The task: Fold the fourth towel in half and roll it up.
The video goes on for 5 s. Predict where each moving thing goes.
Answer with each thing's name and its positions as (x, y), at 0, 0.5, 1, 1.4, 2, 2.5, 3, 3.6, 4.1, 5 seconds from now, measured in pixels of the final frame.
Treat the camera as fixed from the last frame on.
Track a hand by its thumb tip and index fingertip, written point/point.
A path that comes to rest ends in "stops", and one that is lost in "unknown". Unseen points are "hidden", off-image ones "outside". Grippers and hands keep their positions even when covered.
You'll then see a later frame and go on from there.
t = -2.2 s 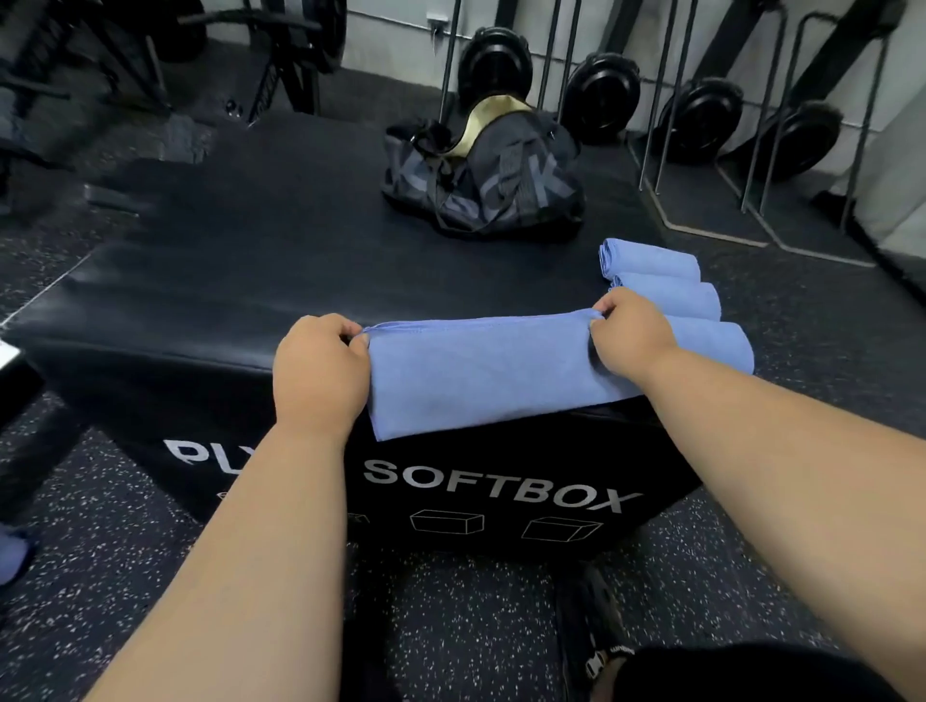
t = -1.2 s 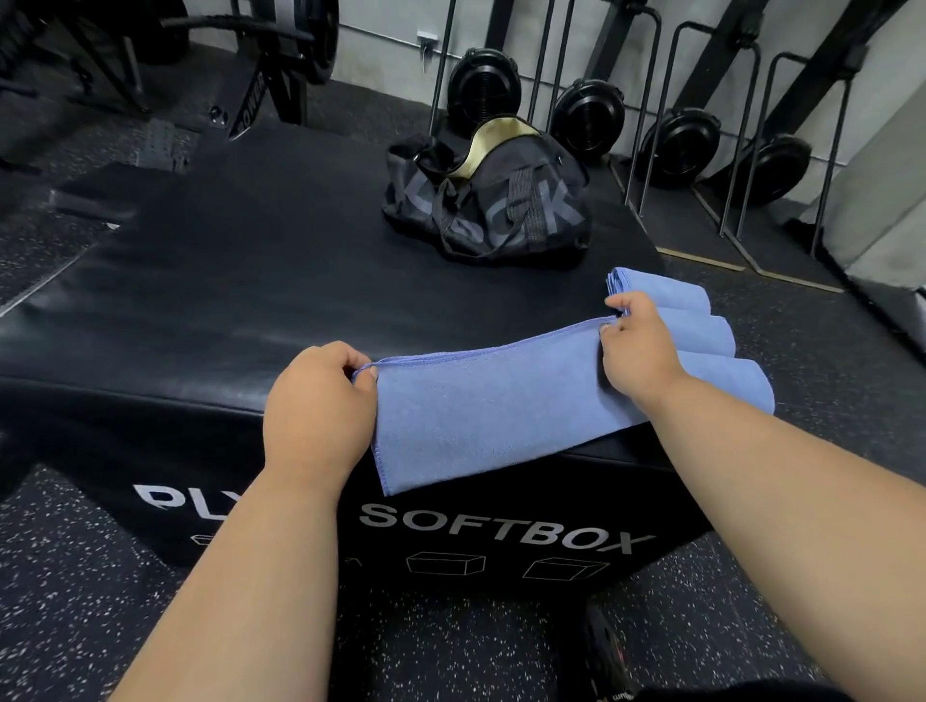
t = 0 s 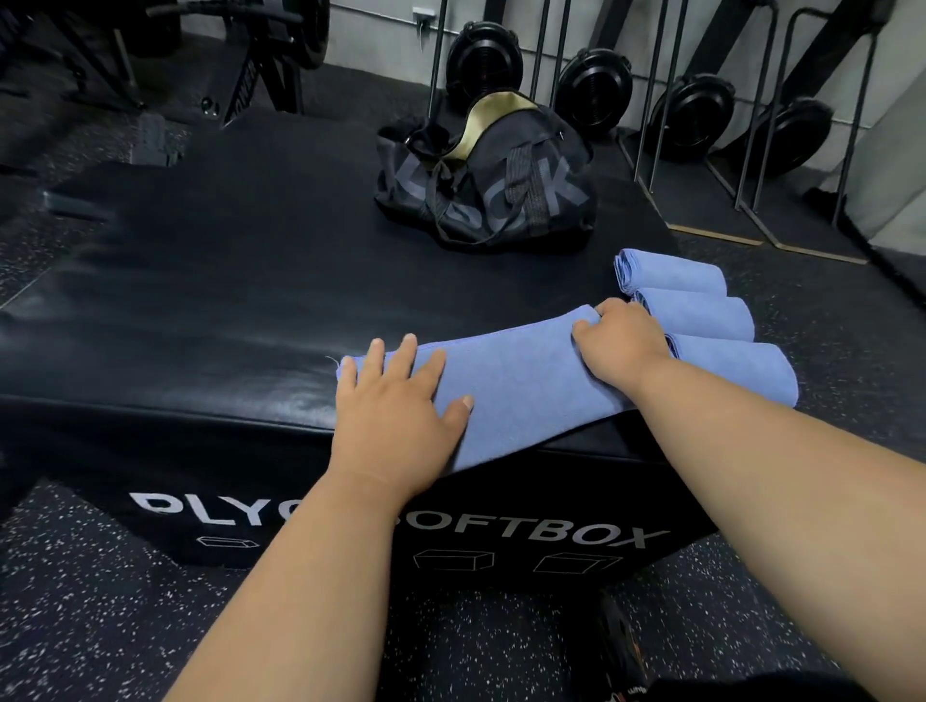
light blue towel: (499, 391) (485, 351) (483, 351) (489, 352) (490, 349) (487, 344) (489, 341) (483, 342) (522, 359) (541, 384)
left hand: (460, 390)/(437, 345) (437, 377)/(406, 336) (434, 374)/(405, 332) (433, 376)/(405, 331) (410, 364)/(406, 329) (468, 395)/(442, 344) (411, 383)/(407, 342) (366, 378)/(375, 345) (448, 429)/(462, 423) (480, 381)/(462, 399)
right hand: (586, 322)/(593, 328) (543, 257)/(531, 256) (528, 262)/(545, 277) (536, 254)/(541, 254) (556, 265)/(560, 258) (537, 320)/(541, 287) (494, 400)/(492, 342) (457, 457)/(437, 412) (558, 448)/(538, 443) (587, 418)/(587, 439)

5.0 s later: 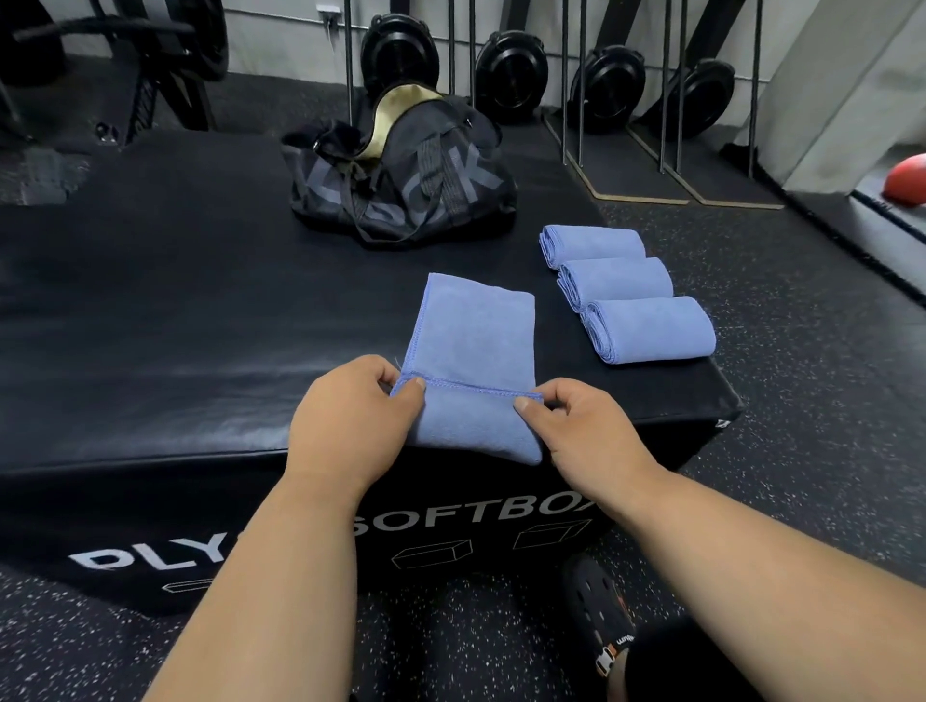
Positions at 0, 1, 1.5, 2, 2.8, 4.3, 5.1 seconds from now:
left hand: (412, 376)/(397, 397) (402, 390)/(413, 368) (393, 389)/(409, 387) (424, 420)/(444, 414) (424, 410)/(436, 407) (436, 388)/(438, 345) (427, 397)/(439, 366)
right hand: (521, 394)/(524, 414) (518, 408)/(526, 396) (522, 405)/(522, 405) (518, 411)/(523, 401) (504, 450)/(502, 375) (497, 385)/(494, 360) (476, 419)/(483, 363)

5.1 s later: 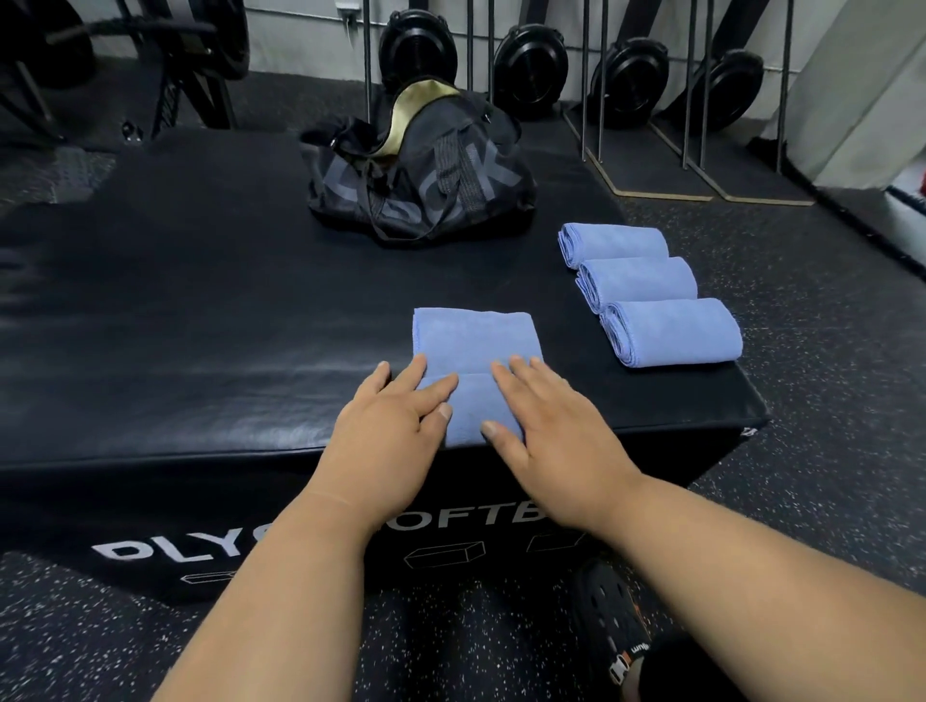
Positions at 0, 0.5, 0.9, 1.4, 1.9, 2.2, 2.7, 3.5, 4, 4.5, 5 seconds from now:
light blue towel: (476, 373) (483, 376) (484, 379) (486, 374) (475, 376) (473, 376) (479, 376) (584, 397) (678, 389) (709, 383) (713, 369)
left hand: (442, 399)/(454, 368) (444, 442)/(451, 374) (436, 446)/(451, 370) (435, 356)/(400, 415) (428, 351)/(416, 330) (426, 351)/(435, 342) (423, 362)/(430, 343) (566, 415)/(542, 360) (661, 433)/(633, 369) (699, 421)/(671, 360) (705, 393)/(668, 347)
right hand: (491, 422)/(499, 365) (528, 439)/(526, 377) (537, 442)/(509, 369) (532, 346)/(524, 350) (515, 350)/(508, 314) (522, 351)/(489, 333) (528, 355)/(519, 333) (632, 381)/(619, 363) (687, 407)/(691, 384) (711, 407)/(714, 380) (707, 384)/(701, 359)

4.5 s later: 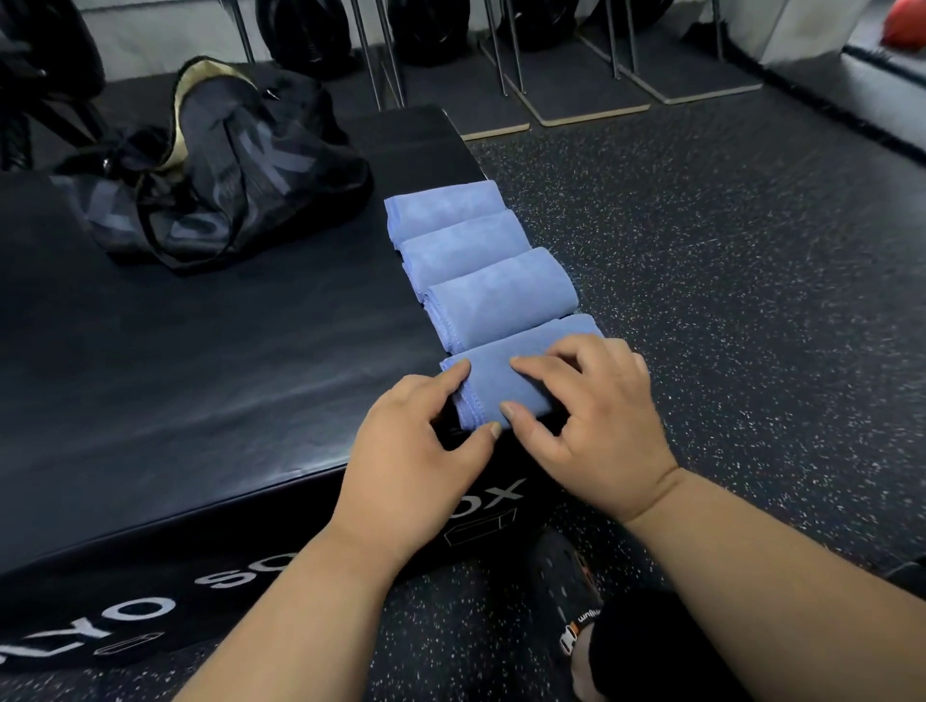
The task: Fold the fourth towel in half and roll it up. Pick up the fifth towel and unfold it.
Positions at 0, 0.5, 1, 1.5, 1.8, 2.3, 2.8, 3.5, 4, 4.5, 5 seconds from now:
light blue towel: (518, 368) (532, 343) (504, 325) (523, 351) stops
left hand: (494, 421)/(464, 353) (499, 387)/(466, 336) (449, 371)/(430, 329) (376, 446)/(380, 414) (212, 577)/(215, 545) outside outside outside outside outside unknown
right hand: (509, 401)/(521, 364) (509, 372)/(513, 339) (485, 372)/(482, 332) (447, 426)/(416, 401) (268, 581)/(240, 570) outside outside outside outside outside outside

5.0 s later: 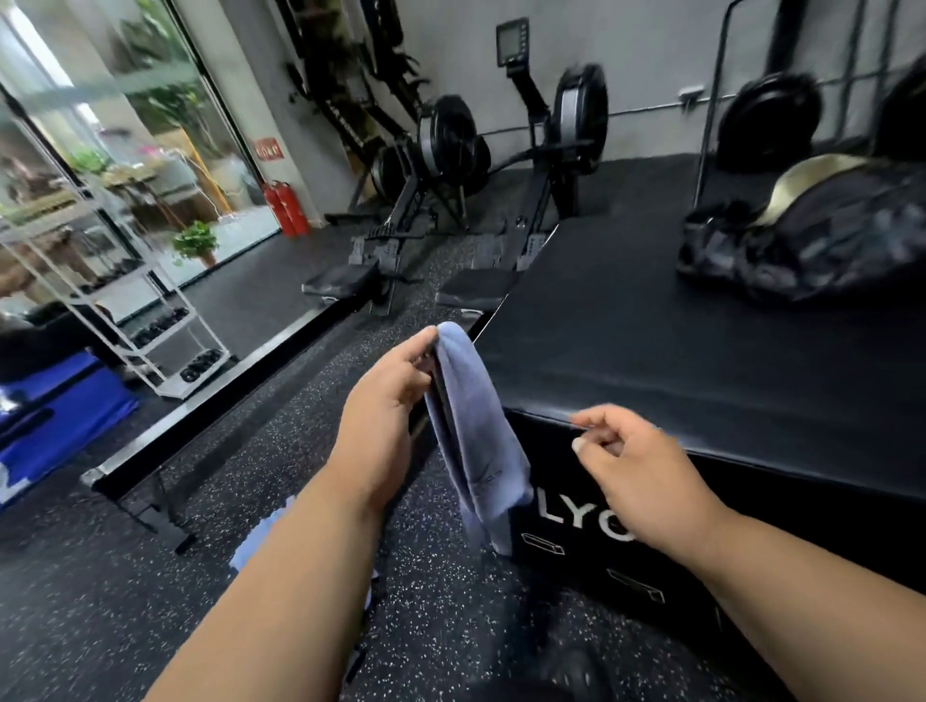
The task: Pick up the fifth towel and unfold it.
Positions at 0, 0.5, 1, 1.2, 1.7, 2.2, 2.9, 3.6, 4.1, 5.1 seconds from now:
light blue towel: (477, 434) (890, 542) outside outside outside outside outside outside outside (830, 411)
left hand: (427, 386)/(463, 351) (860, 417)/(914, 342) outside outside outside outside outside (841, 461)/(870, 416) (756, 417)/(765, 378) (681, 279)/(654, 272)
right hand: (579, 439)/(570, 426) outside outside outside unknown

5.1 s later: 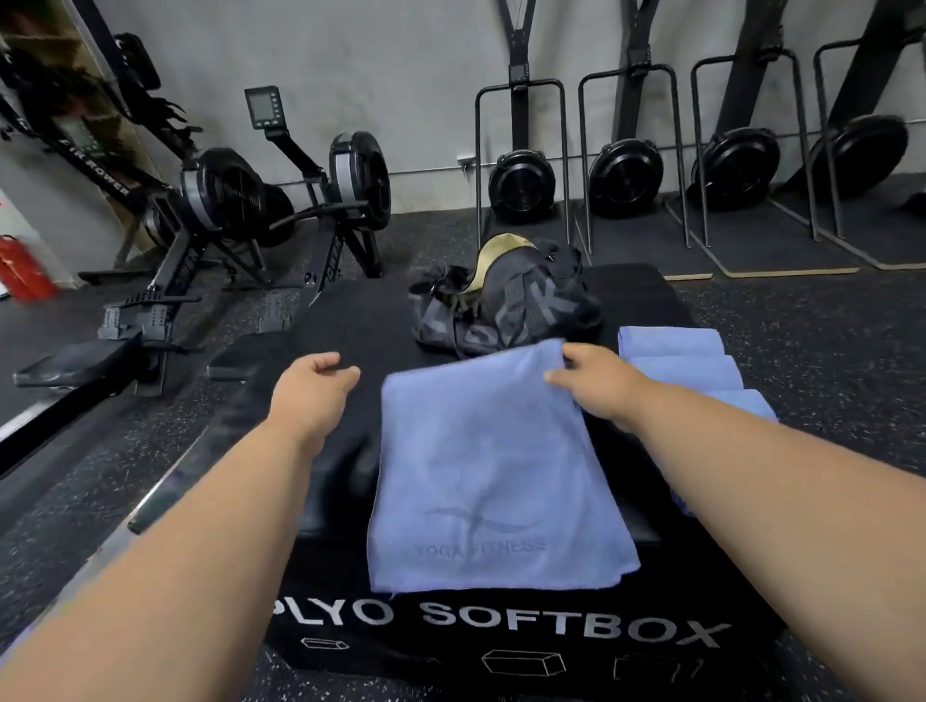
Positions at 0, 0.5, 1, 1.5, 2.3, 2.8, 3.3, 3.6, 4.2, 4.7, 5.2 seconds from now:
light blue towel: (489, 470) (488, 482) (483, 488) (489, 483) (492, 480) (494, 479) (499, 501) (505, 510) (510, 529) (512, 536) (512, 541)
left hand: (360, 366)/(344, 357) (369, 543)/(363, 556) (379, 546)/(387, 559) (393, 548)/(402, 552) (405, 566)/(404, 568) (414, 556)/(414, 573) (379, 562)/(370, 555) (380, 573)/(382, 558) (397, 627)/(408, 612) (398, 626)/(403, 622) (403, 661)/(414, 652)
right hand: (549, 379)/(550, 379) (612, 504)/(604, 480) (615, 563)/(629, 576) (624, 563)/(639, 581) (625, 553)/(645, 572) (625, 554)/(639, 579) (644, 559)/(654, 561) (669, 558)/(652, 544) (677, 624)/(673, 613) (674, 638)/(667, 629) (675, 652)/(668, 641)

